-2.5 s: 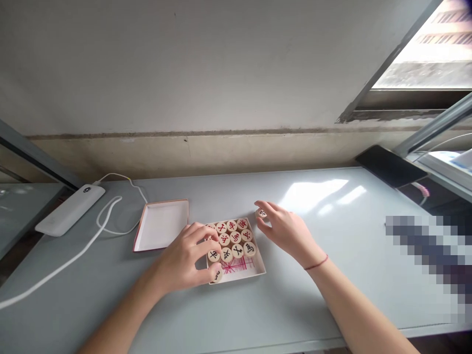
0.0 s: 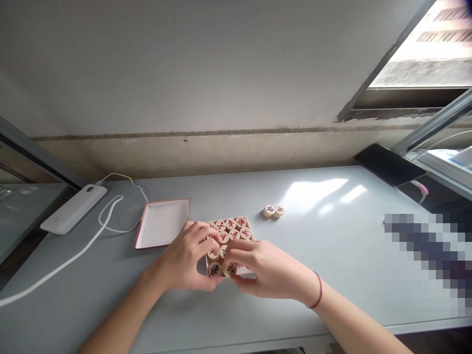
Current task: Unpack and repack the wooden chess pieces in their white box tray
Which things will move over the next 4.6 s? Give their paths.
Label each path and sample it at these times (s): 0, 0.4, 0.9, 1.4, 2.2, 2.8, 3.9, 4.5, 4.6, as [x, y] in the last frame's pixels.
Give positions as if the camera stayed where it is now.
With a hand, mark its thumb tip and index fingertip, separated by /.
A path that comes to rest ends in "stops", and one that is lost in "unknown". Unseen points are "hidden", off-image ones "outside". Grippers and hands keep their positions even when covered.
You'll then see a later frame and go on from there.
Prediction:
white box tray of chess pieces: [232, 248] [232, 248] [233, 244] [231, 236] [230, 237] [229, 236] [229, 227] [222, 225] [222, 224]
stack of wooden chess pieces: [269, 211] [269, 211] [269, 214] [245, 218] [239, 251] [238, 253] [228, 235] stops
stack of wooden chess pieces: [279, 210] [279, 210] [279, 210] [279, 210] [279, 210] [279, 210] [275, 210] [251, 222] [245, 223]
left hand: [217, 271]/[216, 260] [224, 278]/[226, 257] [222, 269]/[233, 229] [236, 257]/[235, 214] [235, 254]/[237, 255] [235, 260]/[235, 246] [245, 254]/[249, 249] [239, 243]/[239, 241] [240, 242]/[240, 230]
right hand: [239, 273]/[229, 272] [240, 249]/[238, 252] [270, 216]/[262, 211] [245, 222]/[241, 215] [246, 221]/[245, 215] [243, 244]/[239, 237] [278, 215]/[268, 208] [251, 227]/[245, 220] [245, 232]/[240, 223]

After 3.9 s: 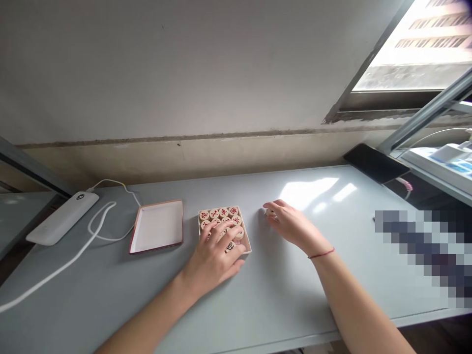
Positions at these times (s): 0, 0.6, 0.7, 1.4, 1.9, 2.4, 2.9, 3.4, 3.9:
Chinese chess box lid: [157, 226] [157, 226] [157, 226] [157, 226] [157, 226] [157, 226] [156, 227] [211, 206] [213, 225]
white box tray of chess pieces: [223, 231] [216, 229] [216, 228] [216, 226] [217, 229] [215, 226] [214, 240] stops
stack of wooden chess pieces: [269, 211] [245, 225] [239, 227] [245, 220] [241, 232] [233, 237] [231, 236] [231, 236] hidden
left hand: [241, 257]/[244, 252] [234, 247]/[235, 244] [236, 246]/[235, 234] [234, 243]/[238, 245] [233, 247]/[237, 236] [229, 244]/[226, 229] [183, 220]/[180, 225] [178, 210]/[188, 217] [190, 222]/[195, 216]
right hand: [272, 216]/[263, 210] [246, 230]/[239, 223] [240, 235]/[235, 227] [243, 223]/[243, 218] [242, 235]/[234, 231] [239, 244]/[236, 247] [240, 233]/[232, 229] [239, 224]/[238, 202] [234, 223]/[229, 217]

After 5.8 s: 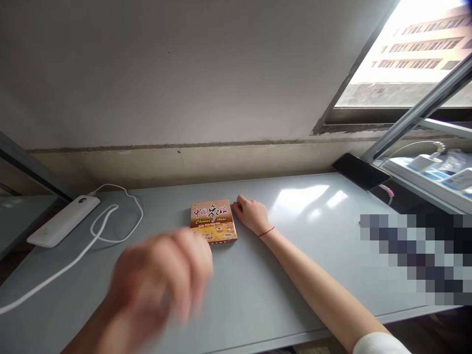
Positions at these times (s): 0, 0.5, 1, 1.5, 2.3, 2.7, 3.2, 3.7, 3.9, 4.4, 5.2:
Chinese chess box lid: [213, 221] [213, 221] [213, 221] [213, 221] [213, 218] [190, 204] [165, 216] [161, 223] [157, 229] stops
white box tray of chess pieces: [213, 237] [213, 237] [213, 237] [213, 237] [213, 237] [216, 223] [216, 223] [211, 222] [206, 223] [207, 229] [205, 228]
left hand: [174, 260]/[188, 272] [184, 216]/[190, 214] [185, 216]/[190, 213] [185, 217]/[190, 213] [220, 252]/[212, 214] [192, 219]/[189, 205] [184, 215]/[186, 207] [184, 221]/[186, 210] [183, 220]/[186, 210] [186, 219]/[186, 212] [197, 213]/[196, 211]
right hand: [238, 204]/[239, 207] [238, 205]/[240, 210] [237, 206]/[240, 212] [237, 208]/[236, 208] [235, 209]/[224, 199] [234, 209]/[227, 201] [235, 210]/[229, 203] [233, 221]/[228, 211] [227, 223]/[224, 213] [228, 226]/[221, 215] [217, 224]/[213, 211]

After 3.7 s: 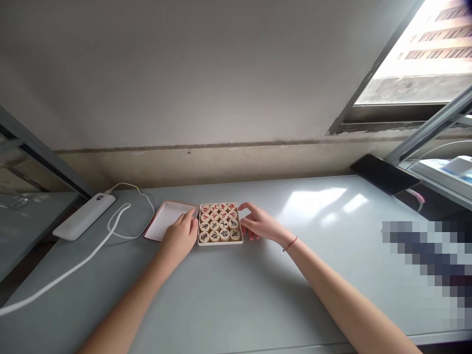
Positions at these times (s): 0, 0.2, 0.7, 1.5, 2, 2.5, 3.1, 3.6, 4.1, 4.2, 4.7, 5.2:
round wooden chess piece, red character: hidden hidden hidden [205, 213] [242, 199] stops
round wooden chess piece, red character: hidden hidden hidden hidden hidden hidden hidden hidden [195, 215] [195, 214] [217, 216] [244, 200]
left hand: [193, 220]/[195, 210] [192, 220]/[195, 210] [195, 218]/[195, 212] [207, 213]/[205, 212] [201, 207]/[204, 204] [192, 213]/[197, 210] [199, 214]/[199, 213] [195, 213]/[196, 214] [198, 214]/[200, 217] [198, 213]/[199, 216] [221, 222]/[219, 219] [214, 218]/[216, 216]
right hand: [242, 223]/[237, 213] [236, 224]/[233, 214] [237, 227]/[230, 216] [226, 225]/[222, 212] [243, 206]/[238, 200] [248, 207]/[244, 202] [248, 207]/[244, 201] [248, 208]/[245, 202] [249, 208]/[245, 202] [249, 207]/[245, 201] [223, 229]/[215, 219] [247, 205]/[243, 200]

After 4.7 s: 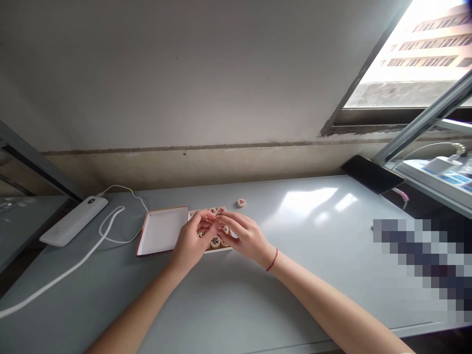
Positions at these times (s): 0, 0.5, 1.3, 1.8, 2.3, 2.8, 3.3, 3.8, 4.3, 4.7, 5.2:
round wooden chess piece, red character: [214, 217] [240, 201] [240, 200] stops
round wooden chess piece, red character: hidden hidden hidden hidden hidden hidden hidden hidden [207, 212] [235, 202] [246, 202]
left hand: [218, 223]/[216, 220] [210, 220]/[212, 217] [204, 216]/[207, 215] [205, 217]/[208, 215] [202, 216]/[204, 215] [199, 213]/[199, 217] [202, 215]/[204, 212] [204, 216]/[205, 214] [207, 213]/[208, 209] [208, 215]/[202, 210] [197, 218]/[197, 225]
right hand: [220, 229]/[212, 220] [243, 205]/[239, 200] [245, 205]/[241, 201] [244, 205]/[241, 199] [242, 203]/[240, 196] [228, 212]/[226, 210] [227, 213]/[226, 212] [228, 214]/[226, 212] [223, 221]/[221, 211] [236, 205]/[236, 202] [246, 203]/[246, 202]

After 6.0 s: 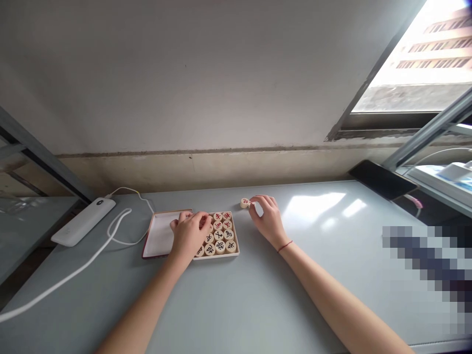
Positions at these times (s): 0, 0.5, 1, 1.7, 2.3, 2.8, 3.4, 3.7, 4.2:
round wooden chess piece, red character: [208, 218] [222, 221] [254, 203] stops
round wooden chess piece, red character: hidden hidden hidden hidden hidden [223, 216] [264, 200] [260, 205] [259, 204]
round wooden chess piece, red character: hidden hidden hidden hidden hidden hidden [216, 213] [214, 213] [229, 221]
left hand: [208, 219]/[209, 220] [218, 221]/[220, 219] [212, 220]/[215, 218] [210, 220]/[213, 219] [217, 217]/[216, 222] [220, 217]/[219, 216] [215, 212]/[217, 210] [216, 217]/[218, 209] [230, 227]/[231, 217]
right hand: [254, 205]/[249, 202] [221, 232]/[220, 223] [255, 207]/[254, 201] [253, 205]/[254, 195] [234, 216]/[232, 215] [228, 225]/[227, 211] [264, 201]/[265, 202] [260, 207]/[261, 206] [231, 220]/[227, 225]

